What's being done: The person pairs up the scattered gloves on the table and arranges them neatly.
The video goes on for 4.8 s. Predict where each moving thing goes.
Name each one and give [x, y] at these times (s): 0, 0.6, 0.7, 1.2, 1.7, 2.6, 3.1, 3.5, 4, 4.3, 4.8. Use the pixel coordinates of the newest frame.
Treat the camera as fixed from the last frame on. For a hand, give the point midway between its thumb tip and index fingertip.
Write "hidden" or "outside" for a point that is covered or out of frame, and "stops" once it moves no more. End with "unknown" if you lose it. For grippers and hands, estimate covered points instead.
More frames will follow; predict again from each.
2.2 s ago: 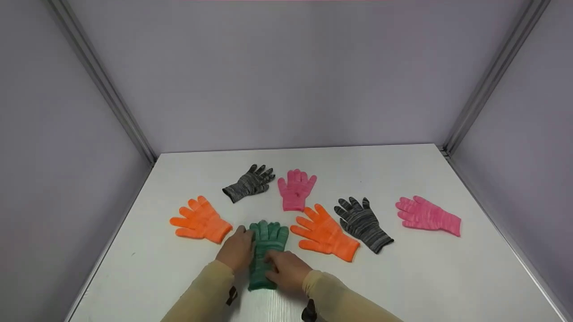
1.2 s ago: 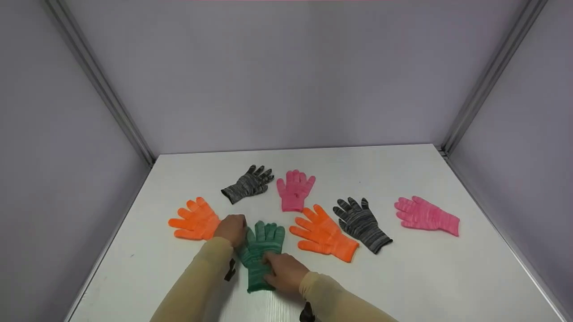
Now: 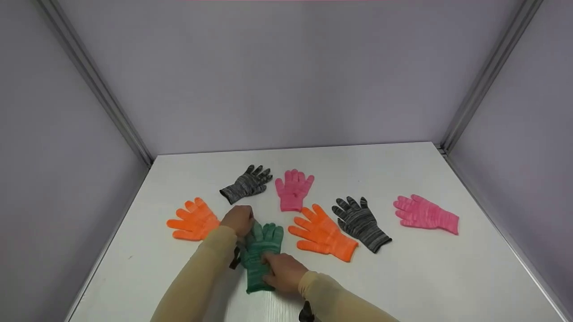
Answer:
left hand: [251, 220] [259, 224] [259, 224] [265, 222] [271, 222] [271, 221] [264, 235] [256, 261] [254, 264] [259, 265] [258, 255]
right hand: [260, 273] [260, 273] [260, 273] [260, 273] [261, 273] [260, 274] [260, 273] [261, 265] [262, 269] [261, 269] [267, 262]

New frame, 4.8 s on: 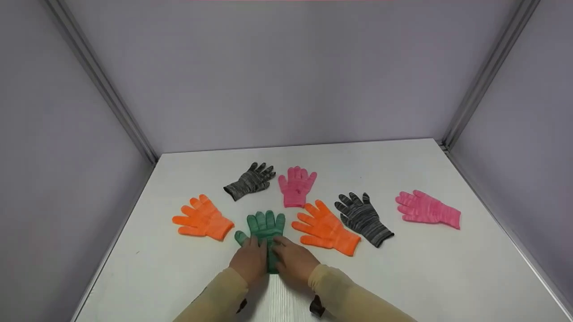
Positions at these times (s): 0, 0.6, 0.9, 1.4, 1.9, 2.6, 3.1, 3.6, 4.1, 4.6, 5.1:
orange glove: [328, 230] [328, 230] [328, 230] [326, 228] [326, 230] [323, 233] [316, 231] [315, 228] stops
left hand: [262, 249] [261, 239] [261, 239] [285, 244] [322, 258] [313, 252] [307, 248] [305, 243] stops
right hand: [271, 256] [271, 242] [271, 244] [328, 244] [339, 244] [327, 257] [319, 250] [316, 246] [318, 243] stops

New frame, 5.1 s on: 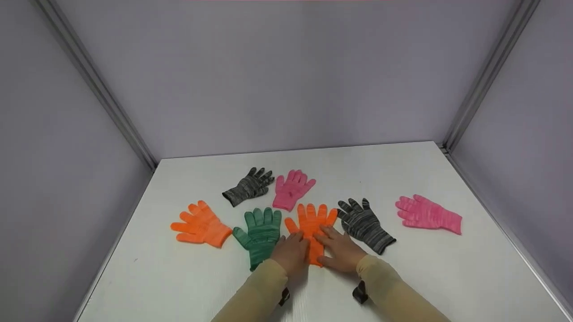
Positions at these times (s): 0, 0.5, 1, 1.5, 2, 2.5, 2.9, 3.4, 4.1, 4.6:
left hand: [307, 249] [306, 249] [306, 248] [308, 250] [305, 250] [277, 250] [241, 243] [197, 236] [170, 230] [164, 226]
right hand: [315, 246] [313, 247] [316, 247] [318, 246] [319, 246] [310, 239] [286, 249] [258, 267] [238, 234] [225, 242]

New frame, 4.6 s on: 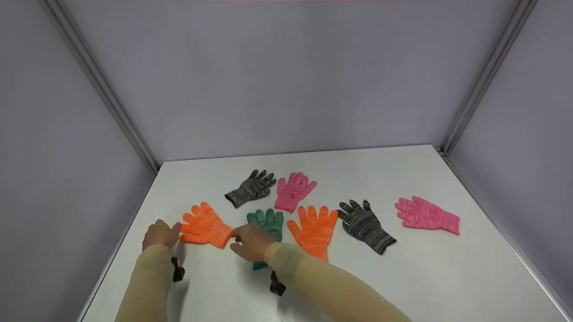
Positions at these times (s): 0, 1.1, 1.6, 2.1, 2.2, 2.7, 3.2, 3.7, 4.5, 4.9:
orange glove: [205, 228] [204, 232] [202, 245] [206, 249] [207, 251] [212, 251] [216, 252] [217, 251] [226, 245] [237, 239]
left hand: [168, 227] [184, 235] unknown
right hand: [229, 242] [222, 254] [221, 270] [226, 263] [228, 260] [229, 256] [229, 252] [230, 244] [237, 240] [247, 231]

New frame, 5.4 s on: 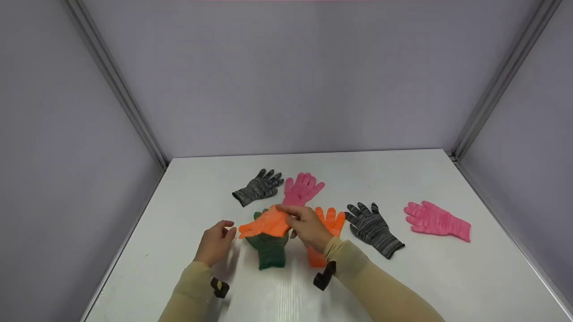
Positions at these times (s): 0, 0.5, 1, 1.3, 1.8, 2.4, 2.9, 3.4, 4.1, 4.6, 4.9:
orange glove: [270, 223] [301, 209] [303, 211] [310, 214] [316, 224] [320, 232] [322, 233] stops
left hand: [234, 227] [278, 218] [295, 209] [297, 210] [303, 220] [307, 231] [311, 238] [311, 239] [314, 241] [308, 238] [308, 243]
right hand: [279, 211] [307, 203] [312, 213] [320, 207] [327, 215] [329, 229] [329, 228] [331, 235] [327, 244] stops

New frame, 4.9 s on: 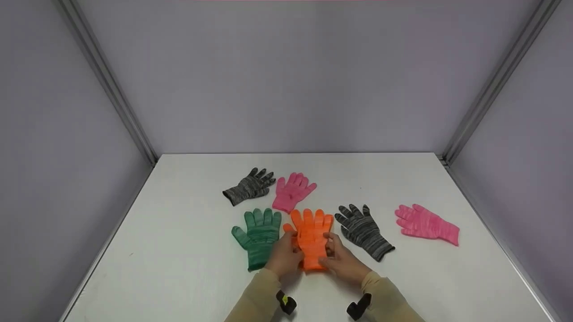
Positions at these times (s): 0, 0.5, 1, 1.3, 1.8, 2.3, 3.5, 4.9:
left hand: [299, 244] [300, 246] [297, 244] [297, 244] [296, 246] [297, 245] [307, 268] [304, 259]
right hand: [319, 245] [319, 244] [318, 246] [319, 246] [320, 247] [322, 245] [320, 258] [320, 254]

